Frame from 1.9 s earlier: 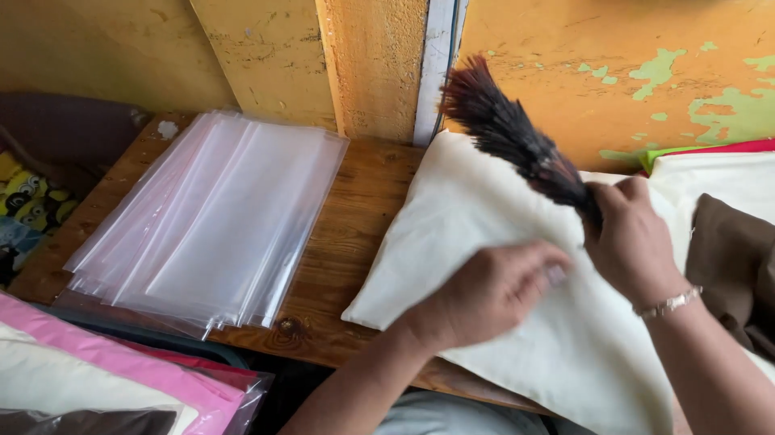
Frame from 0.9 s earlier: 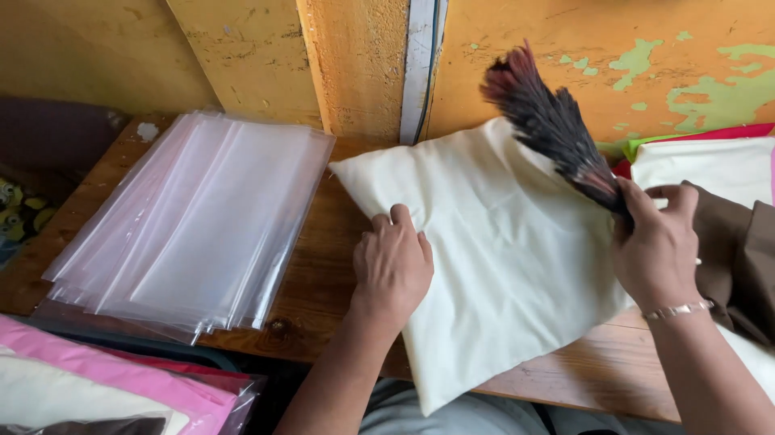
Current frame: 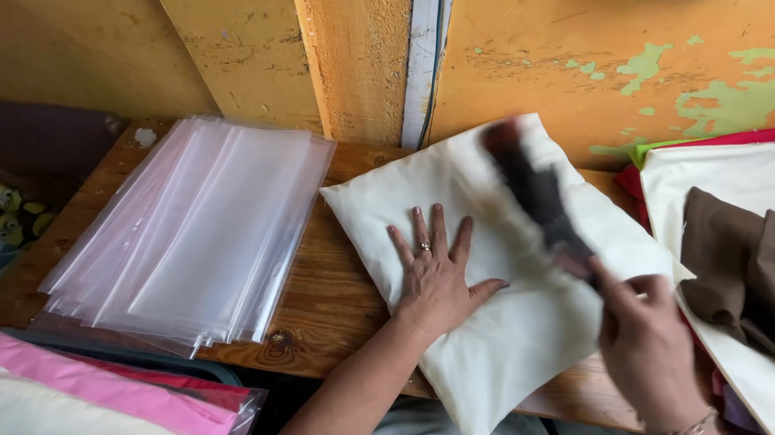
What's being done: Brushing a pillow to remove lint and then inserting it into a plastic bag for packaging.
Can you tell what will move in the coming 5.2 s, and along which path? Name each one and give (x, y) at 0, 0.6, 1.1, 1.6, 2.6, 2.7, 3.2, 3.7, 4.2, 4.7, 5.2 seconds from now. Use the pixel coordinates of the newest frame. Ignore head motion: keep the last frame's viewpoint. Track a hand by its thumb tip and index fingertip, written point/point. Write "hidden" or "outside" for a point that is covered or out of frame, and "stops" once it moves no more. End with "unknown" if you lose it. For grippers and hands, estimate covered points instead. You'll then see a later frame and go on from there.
cream pillow: (496, 268) (503, 265) (498, 265) (472, 262) (472, 252) (473, 252) (478, 249) (483, 260) (489, 258) (491, 259) (487, 264)
black feather duster: (542, 203) (432, 231) (539, 164) (603, 189) (456, 262) (510, 223) (447, 257) (521, 211) (537, 209) (609, 181) (623, 217)
left hand: (504, 281)/(467, 218) (498, 288)/(478, 231) (497, 289)/(469, 224) (490, 285)/(436, 245) (481, 274)/(437, 219) (486, 281)/(447, 220) (469, 285)/(467, 252) (494, 300)/(471, 242) (493, 304)/(470, 243) (490, 301)/(467, 240) (489, 297)/(465, 236)
right hand: (608, 309)/(596, 261) (531, 290)/(495, 249) (605, 229)/(586, 196) (652, 248)/(647, 233) (553, 341)/(522, 286) (592, 307)/(570, 264) (548, 322)/(518, 279) (593, 294)/(578, 257) (616, 295)/(599, 256) (667, 275)/(660, 233) (620, 267)/(647, 264)

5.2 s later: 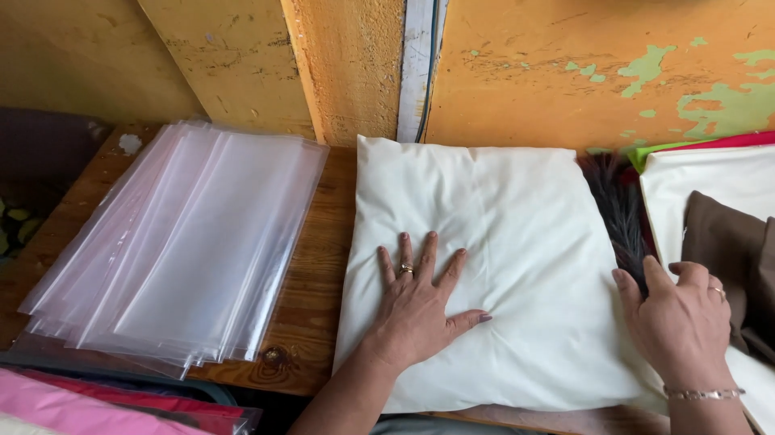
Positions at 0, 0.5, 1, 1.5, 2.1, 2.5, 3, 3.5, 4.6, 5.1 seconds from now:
cream pillow: (487, 275) (487, 275) (486, 278) (517, 291) (507, 297) (502, 290) stops
black feather duster: (624, 230) (605, 173) stops
clear plastic zip bag: (220, 239) (220, 239) (220, 239) (220, 239) (220, 239) (220, 239) (220, 239) (227, 240) (269, 217) (331, 244)
left hand: (487, 313)/(462, 249) (472, 318)/(446, 249) (476, 308)/(438, 249) (487, 301)/(455, 246) (492, 316)/(458, 262) (499, 296)/(463, 242) (481, 291)/(458, 245) (271, 183)/(252, 188) (326, 192)/(299, 180) (420, 249)/(410, 212)
right hand: (620, 279)/(647, 275) (610, 333)/(624, 291) (580, 286)/(605, 250) (614, 313)/(631, 287) (508, 288)/(521, 236) (516, 258)/(522, 204) (485, 269)/(491, 221) (489, 275)/(491, 226) stops

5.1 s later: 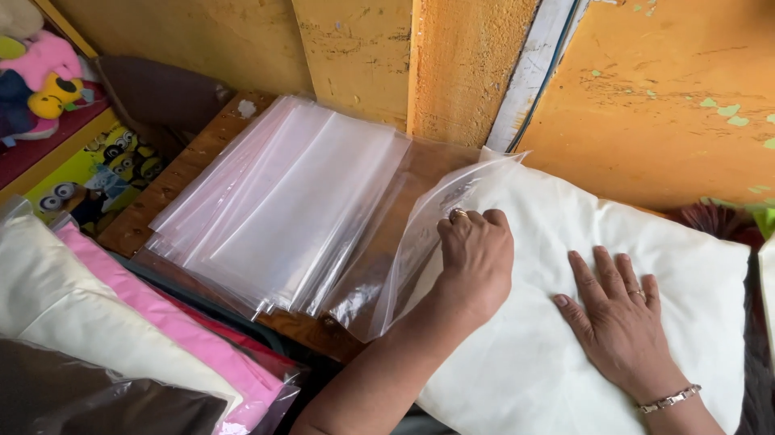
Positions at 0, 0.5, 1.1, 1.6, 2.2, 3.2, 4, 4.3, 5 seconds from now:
cream pillow: (581, 314) (581, 314) (581, 314) (581, 314) (581, 314) (581, 314) (581, 314) (581, 314) (598, 339)
clear plastic zip bag: (406, 236) (428, 243) (439, 242) (447, 246) (501, 268) (556, 260) (452, 236) (446, 223) (403, 211)
left hand: (489, 260)/(487, 222) (510, 286)/(526, 270) (565, 307)/(568, 307) (447, 198)/(423, 208) (384, 216)/(383, 188) (449, 177)/(459, 154) (565, 308)/(555, 223) (486, 226)/(515, 202) (493, 302)/(486, 238)
right hand: (559, 303)/(574, 256) (581, 294)/(573, 249) (572, 244)/(569, 243) (578, 245)/(574, 240) (657, 241)/(655, 240) (694, 269)/(697, 266) (604, 251)/(594, 229) (627, 217)/(633, 194) (590, 300)/(583, 290)

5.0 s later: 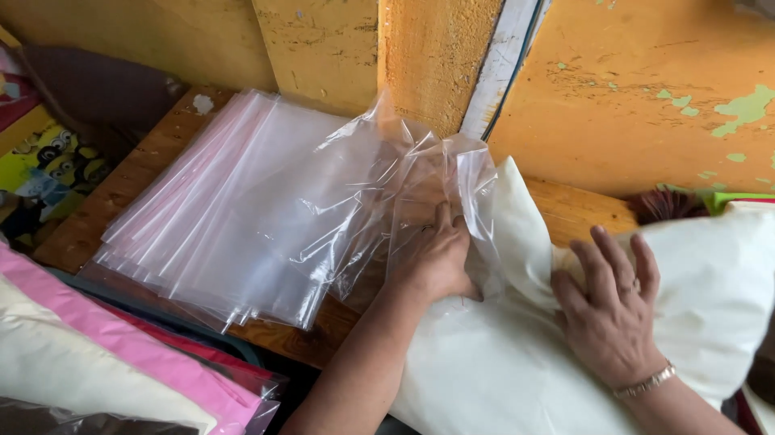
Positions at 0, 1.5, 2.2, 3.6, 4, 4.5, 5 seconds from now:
cream pillow: (581, 332) (679, 389) (682, 385) (596, 362) (599, 347) (594, 337) (593, 309)
clear plastic zip bag: (381, 211) (443, 242) (457, 256) (431, 247) (437, 243) (456, 224) (495, 209)
left hand: (475, 298)/(464, 234) (493, 286)/(555, 228) (591, 388)/(667, 339) (566, 296)/(543, 227) (556, 293)/(565, 239) (617, 347)/(637, 306) (628, 340)/(639, 306)
right hand: (568, 291)/(561, 282) (652, 371)/(588, 297) (638, 326)/(705, 245) (583, 344)/(605, 287) (601, 358)/(598, 339) (625, 334)/(694, 287) (634, 280)/(651, 267)

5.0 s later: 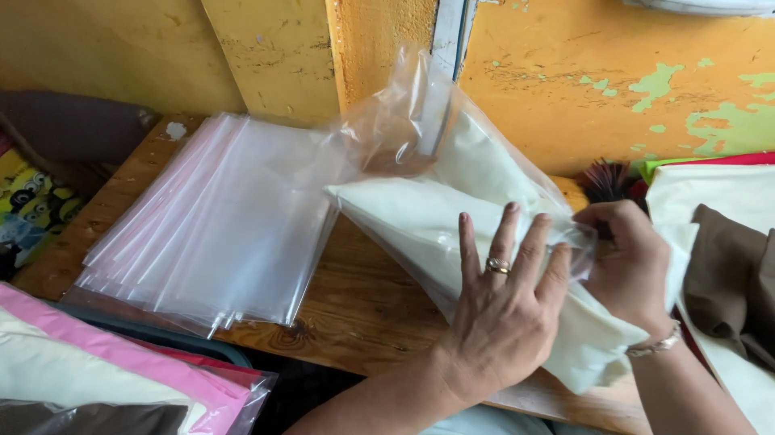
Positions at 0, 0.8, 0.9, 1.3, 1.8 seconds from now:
cream pillow: (515, 248) (493, 246) (494, 247) (527, 257) (518, 254)
clear plastic zip bag: (442, 187) (438, 187) (440, 190) (483, 228) (499, 248)
left hand: (556, 278)/(563, 249) (504, 264)/(500, 221) (504, 260)/(505, 218) (603, 334)/(609, 290) (629, 309)/(612, 237)
right hand: (570, 237)/(581, 223) (566, 381)/(594, 271) (559, 347)/(575, 289) (640, 340)/(691, 299) (591, 363)/(663, 310)

